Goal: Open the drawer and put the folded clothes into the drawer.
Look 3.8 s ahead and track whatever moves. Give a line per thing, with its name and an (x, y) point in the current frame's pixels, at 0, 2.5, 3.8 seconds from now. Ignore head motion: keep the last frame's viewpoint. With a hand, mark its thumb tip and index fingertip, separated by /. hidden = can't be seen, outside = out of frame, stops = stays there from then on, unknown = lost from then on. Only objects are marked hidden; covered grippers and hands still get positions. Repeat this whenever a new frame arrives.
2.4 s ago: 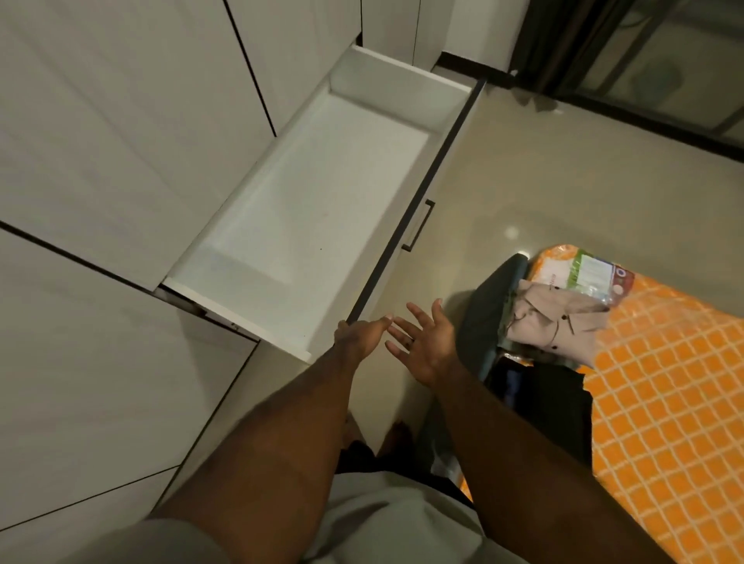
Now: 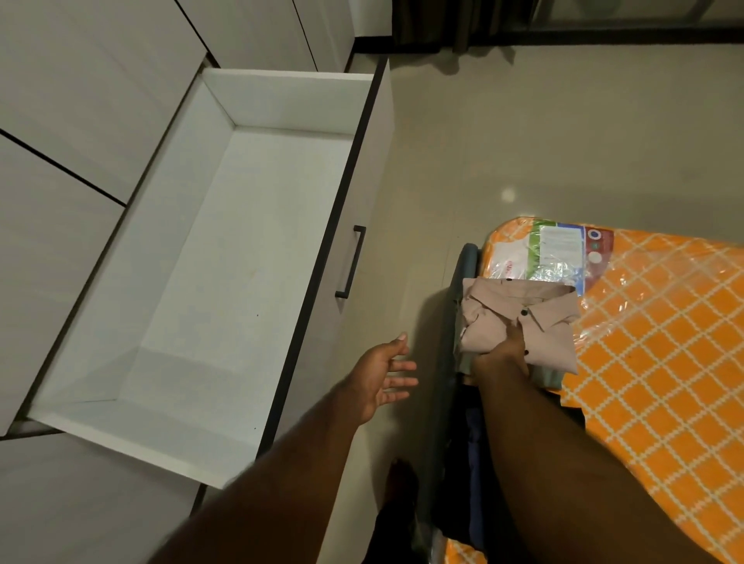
folded pink shirt: (520, 323) (232, 396) (244, 395)
left hand: (405, 338)/(412, 354) (222, 393)/(224, 377) (411, 308)/(424, 324)
right hand: (505, 318)/(520, 334) (248, 403)/(259, 401) (510, 356)/(486, 353)

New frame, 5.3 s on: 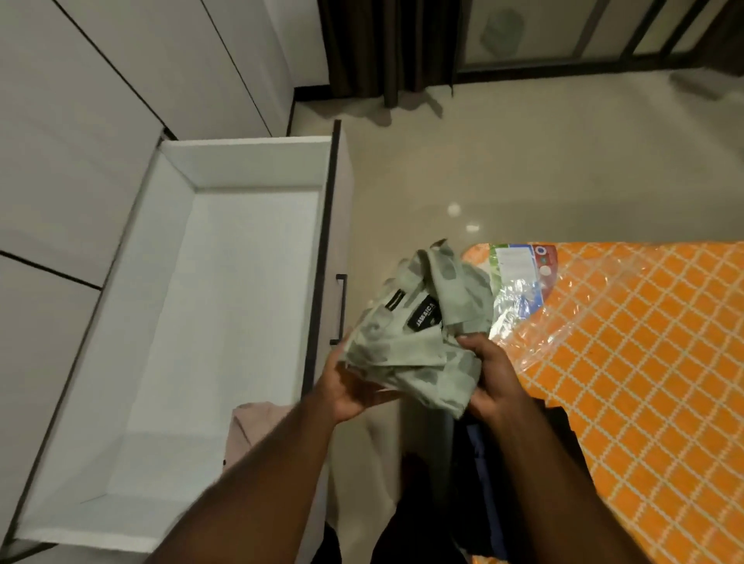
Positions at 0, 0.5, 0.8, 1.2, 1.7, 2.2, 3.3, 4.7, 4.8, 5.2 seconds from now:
folded green patterned shirt: (421, 331) (249, 378) (187, 416) (178, 439) (192, 449) (201, 442) (175, 444) stops
narrow folded black trousers: (560, 440) (560, 440) (560, 440) (560, 440) (560, 440) (560, 440) (560, 440) (530, 483) (529, 484) (545, 487)
left hand: (361, 331)/(390, 345) (185, 382)/(208, 370) (127, 424)/(123, 419) (114, 457)/(113, 445) (137, 452)/(138, 446) (147, 443)/(149, 440) (301, 388)/(322, 394) (539, 487)/(511, 475) (544, 491)/(511, 475) (582, 507)/(539, 474)
right hand: (449, 343)/(436, 334) (229, 404)/(237, 378) (150, 444)/(165, 420) (136, 468)/(155, 446) (169, 472)/(174, 462) (181, 453)/(186, 451) (414, 400)/(387, 389) (554, 484)/(554, 455) (551, 479)/(552, 453) (571, 468)/(561, 456)

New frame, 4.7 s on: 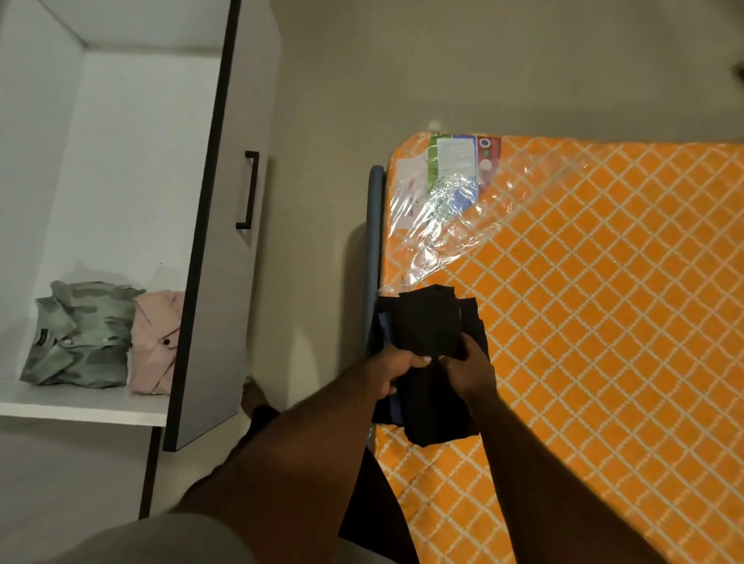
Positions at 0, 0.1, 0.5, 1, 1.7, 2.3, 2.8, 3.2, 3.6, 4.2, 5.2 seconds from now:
narrow folded black trousers: (432, 363) (431, 364) (444, 365) (434, 310) (144, 163) (26, 187) outside outside (33, 214) (156, 259) (143, 263)
left hand: (430, 361)/(411, 354) (433, 364)/(411, 354) (460, 374)/(434, 351) (417, 314)/(420, 293) (5, 145)/(76, 152) outside outside outside outside (122, 272)/(124, 265) (1, 199)/(55, 218)
right hand: (444, 358)/(451, 335) (442, 354)/(450, 334) (461, 343)/(456, 334) (470, 295)/(444, 303) (65, 138)/(99, 161) outside outside outside (32, 208)/(66, 201) (176, 249)/(204, 232) (121, 155)/(128, 185)

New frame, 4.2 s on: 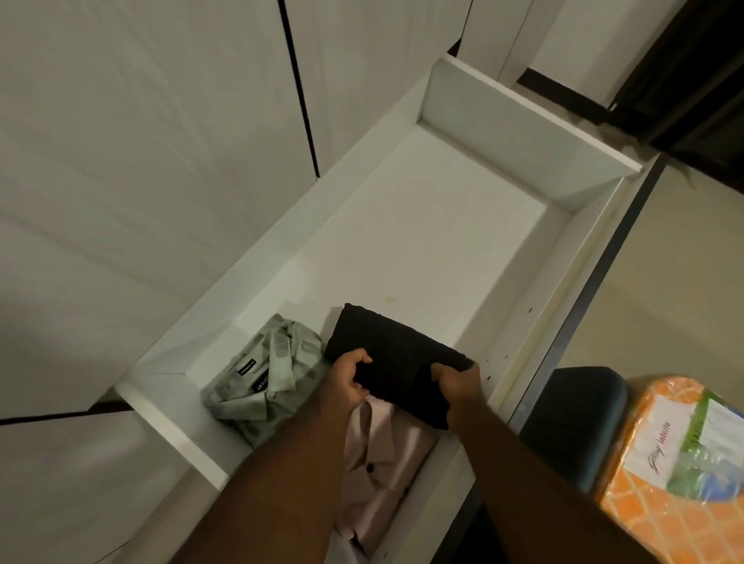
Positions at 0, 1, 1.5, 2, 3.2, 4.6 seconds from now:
left hand: (375, 369)/(380, 363) (442, 341)/(446, 365) (529, 427)/(518, 445) outside outside outside
right hand: (430, 374)/(454, 363) (596, 378)/(533, 372) (742, 555)/(637, 490) outside outside outside

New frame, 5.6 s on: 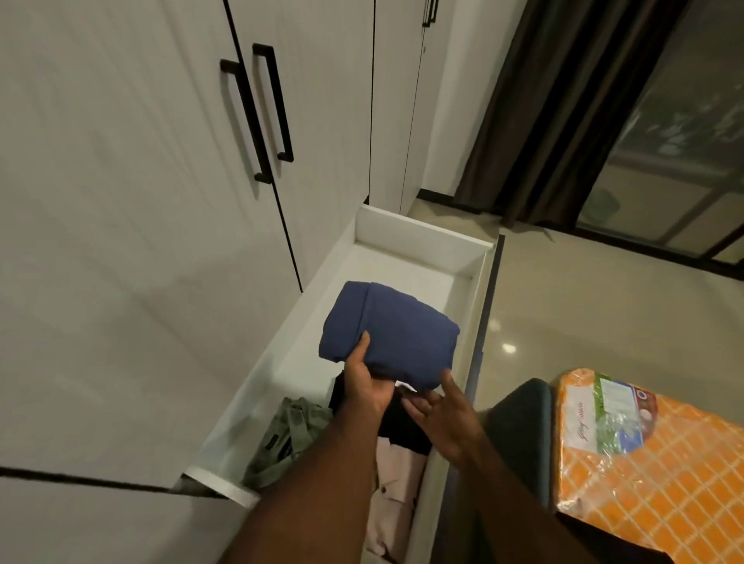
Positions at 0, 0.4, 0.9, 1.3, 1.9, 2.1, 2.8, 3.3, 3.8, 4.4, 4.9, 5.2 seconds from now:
folded blue trousers: (389, 333) (402, 314) (395, 350) (395, 364) stops
square folded dark trousers: (604, 544) (604, 544) (604, 544) (604, 544) (604, 544) (604, 544) (604, 544) (604, 544) (604, 544) (604, 544) outside outside
left hand: (371, 334)/(377, 328) (360, 308)/(362, 307) (375, 341)/(366, 337) (376, 352)/(357, 348) (379, 340)/(354, 328) (385, 326)/(364, 322) (460, 380)/(455, 396) (595, 536)/(583, 553) outside outside outside outside
right hand: (445, 371)/(434, 370) (431, 331)/(443, 318) (414, 347)/(433, 342) (411, 363)/(432, 360) (410, 370)/(421, 363) (418, 357)/(432, 352) (537, 412)/(516, 411) outside outside outside outside outside

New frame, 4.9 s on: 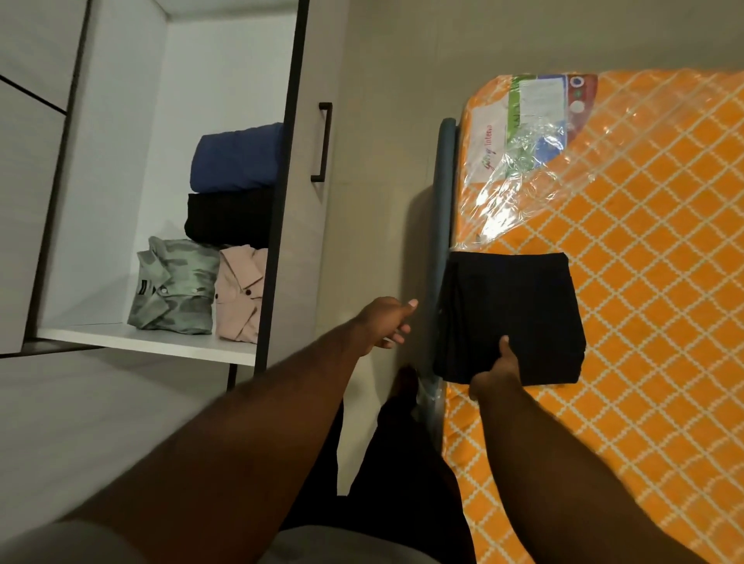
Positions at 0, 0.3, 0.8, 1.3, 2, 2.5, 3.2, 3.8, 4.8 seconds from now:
square folded dark trousers: (510, 317) (512, 307) (485, 211) (215, 113) (113, 92) (152, 25) (253, 73) (200, 46) (200, 46)
left hand: (412, 300)/(410, 317) (413, 312)/(409, 327) (354, 226)/(398, 260) outside/(73, 82) (17, 100)/(23, 78) (90, 35)/(82, 21) (224, 105)/(214, 78) (256, 175)/(261, 168) (200, 256)/(202, 250)
right hand: (503, 332)/(491, 355) (507, 326)/(498, 327) (495, 237)/(482, 228) (211, 94)/(229, 109) (94, 76)/(150, 80) (172, 2)/outside (288, 75)/(307, 60) (259, 153)/(252, 133) (195, 214)/(201, 209)

